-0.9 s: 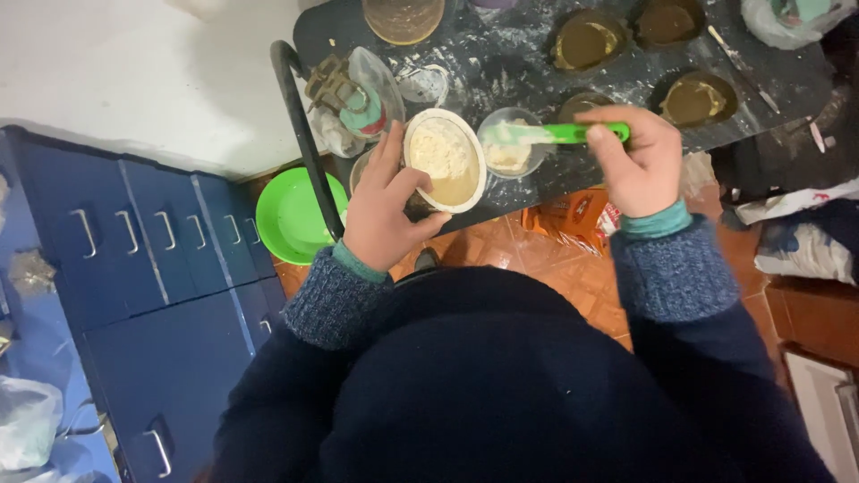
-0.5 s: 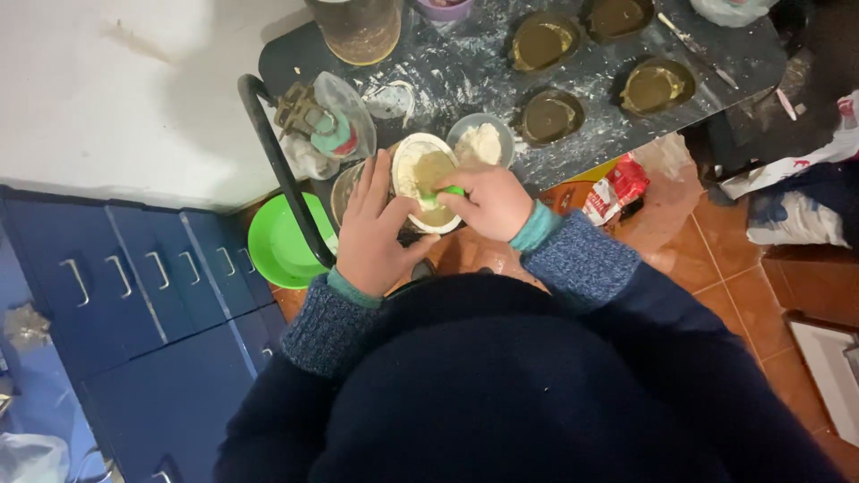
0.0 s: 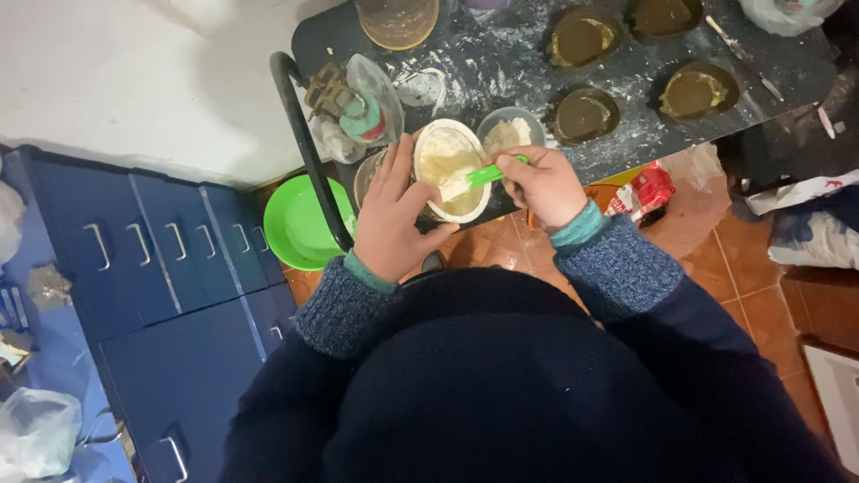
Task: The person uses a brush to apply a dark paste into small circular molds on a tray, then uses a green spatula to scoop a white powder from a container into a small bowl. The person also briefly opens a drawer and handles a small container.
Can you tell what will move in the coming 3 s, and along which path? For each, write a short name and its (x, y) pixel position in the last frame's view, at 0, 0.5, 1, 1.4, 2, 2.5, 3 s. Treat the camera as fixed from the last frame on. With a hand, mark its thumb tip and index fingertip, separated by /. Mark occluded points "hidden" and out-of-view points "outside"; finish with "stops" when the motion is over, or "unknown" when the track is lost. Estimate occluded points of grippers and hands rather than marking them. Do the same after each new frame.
white tub of powder: (451, 170) (442, 159) (443, 163) (444, 165) (460, 176) (457, 173) (434, 162)
green spatula: (481, 176) (553, 123) (538, 140) (546, 140) (471, 195) (497, 172) (539, 144)
left hand: (449, 226)/(430, 197) (444, 214)/(424, 184) (443, 217)/(423, 189) (443, 219)/(423, 193) (458, 234)/(444, 202) (457, 229)/(440, 199) (436, 215)/(413, 192)
right hand: (503, 159)/(489, 165) (600, 110)/(584, 112) (547, 147)/(546, 135) (569, 137)/(565, 126) (479, 187)/(472, 184) (530, 156)/(520, 164) (556, 144)/(554, 132)

